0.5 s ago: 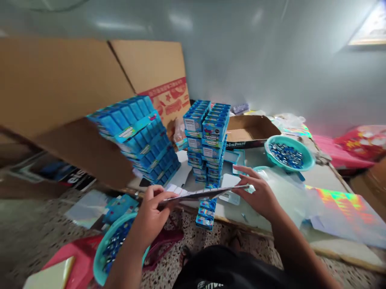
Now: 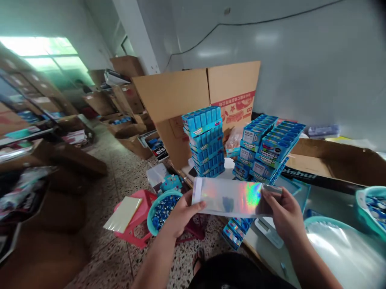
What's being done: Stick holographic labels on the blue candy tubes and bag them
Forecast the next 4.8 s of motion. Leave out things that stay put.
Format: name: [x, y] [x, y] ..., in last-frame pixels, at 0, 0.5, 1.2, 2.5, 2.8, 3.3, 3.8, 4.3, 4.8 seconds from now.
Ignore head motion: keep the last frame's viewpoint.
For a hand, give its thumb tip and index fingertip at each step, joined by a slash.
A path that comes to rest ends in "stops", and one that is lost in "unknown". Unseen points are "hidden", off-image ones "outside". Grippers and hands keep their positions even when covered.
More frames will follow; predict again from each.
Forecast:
narrow holographic label sheet: [235, 198] [213, 201] [232, 219] [271, 211] [270, 225] [269, 232] [277, 248] [277, 250] [282, 260]
left hand: [207, 200]/[205, 190] [204, 204]/[201, 198] [222, 208]/[233, 205] [251, 200]/[242, 169] [252, 210]/[250, 208] [249, 217]/[258, 215] [249, 223]/[261, 219] [254, 225]/[259, 222] [251, 224]/[258, 221]
right hand: [264, 192]/[266, 192] [222, 207]/[221, 183] [239, 216]/[238, 214] [278, 218]/[267, 209] [270, 223]/[264, 214] [263, 230]/[258, 222] [270, 231]/[264, 233] [268, 234]/[265, 238] [263, 227]/[255, 225]

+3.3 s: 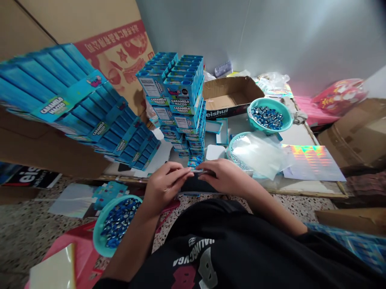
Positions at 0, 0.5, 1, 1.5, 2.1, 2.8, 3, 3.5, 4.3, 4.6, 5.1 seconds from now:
narrow holographic label sheet: [199, 181] [206, 189] [205, 189] [210, 193] [212, 195] [206, 198] [200, 204] [197, 200] [223, 167] [247, 152] [260, 155]
small holographic label: hidden hidden hidden hidden hidden hidden hidden hidden [176, 192] [181, 178] [193, 170]
left hand: [187, 176]/[192, 169] [189, 180]/[194, 170] [192, 180]/[195, 174] [190, 180]/[195, 173] [198, 187]/[200, 173] [191, 187]/[192, 183] [183, 191]/[187, 195] [182, 190]/[184, 179] [183, 188]/[179, 188] [181, 177]/[175, 176] [192, 174]/[184, 165]
right hand: [201, 176]/[197, 173] [206, 174]/[203, 178] [206, 177]/[205, 182] [200, 174]/[195, 178] [204, 177]/[198, 181] [194, 183]/[192, 188] [189, 187]/[189, 194] [191, 181]/[189, 188] [225, 155]/[223, 157] [250, 141]/[248, 139] [207, 164]/[201, 157]

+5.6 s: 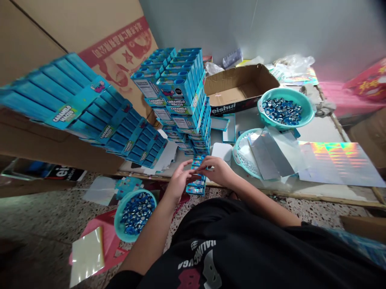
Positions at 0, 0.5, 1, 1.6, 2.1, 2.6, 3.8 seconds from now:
narrow holographic label sheet: [270, 155] [270, 155] [270, 155] [270, 155] [270, 155] [271, 150] [166, 177]
small holographic label: [195, 170] [200, 172] [202, 173] [203, 176] [198, 178] hidden hidden
left hand: [192, 174]/[192, 160] [203, 175]/[203, 177] [199, 175]/[198, 176] [199, 174]/[195, 173] [195, 172]/[189, 172] [184, 186]/[180, 189] [179, 175]/[190, 169]
right hand: [197, 171]/[195, 173] [203, 168]/[206, 166] [206, 172]/[212, 172] [209, 175]/[213, 181] [206, 172]/[206, 176] [283, 160]/[278, 158] [185, 208]/[183, 186]

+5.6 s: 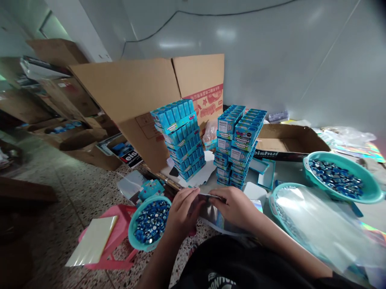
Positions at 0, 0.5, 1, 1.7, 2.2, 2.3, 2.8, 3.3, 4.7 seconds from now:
narrow holographic label sheet: [218, 215] [220, 220] [216, 218] [223, 218] [235, 205] [234, 209] [244, 218] [244, 222] [315, 220]
left hand: [200, 202]/[203, 194] [199, 204]/[201, 195] [203, 205]/[204, 209] [213, 207]/[215, 200] [222, 221]/[223, 215] [221, 213]/[223, 203] [229, 201]/[239, 194] [228, 204]/[238, 200] [224, 194]/[223, 194]
right hand: [212, 199]/[212, 208] [213, 201]/[213, 210] [212, 204]/[207, 207] [216, 197]/[214, 205] [236, 194]/[235, 195] [240, 197]/[237, 198] [245, 201]/[238, 202] [241, 200]/[236, 202] [322, 208]/[323, 205]

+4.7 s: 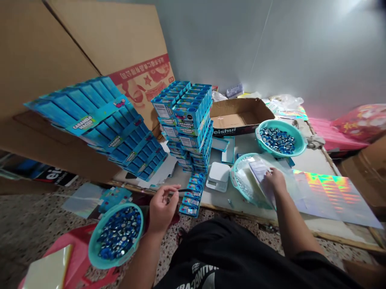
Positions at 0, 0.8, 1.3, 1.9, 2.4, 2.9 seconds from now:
small holographic label: [182, 190] [163, 208] [174, 208] [215, 199] [230, 211] [228, 212]
left hand: [177, 191]/[176, 192] [164, 215]/[159, 191] [175, 210]/[176, 212] [210, 203]/[213, 201] [227, 210]/[225, 207] [221, 210]/[219, 207]
right hand: [269, 171]/[270, 168] [167, 209]/[163, 210] [174, 205]/[175, 204] [220, 197]/[222, 197] unknown

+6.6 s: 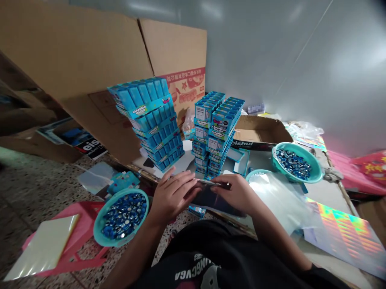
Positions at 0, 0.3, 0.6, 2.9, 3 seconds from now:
narrow holographic label sheet: [216, 197] [212, 195] [253, 201] hidden hidden
small holographic label: hidden hidden [188, 184] [206, 200] [213, 197]
left hand: [196, 190]/[199, 183] [194, 197]/[197, 198] [187, 180]/[181, 181] [203, 203]/[202, 203] [209, 203]/[210, 203]
right hand: [214, 187]/[208, 185] [217, 186]/[213, 182] [259, 193]/[256, 190] [211, 193]/[209, 191] [215, 195]/[212, 188]

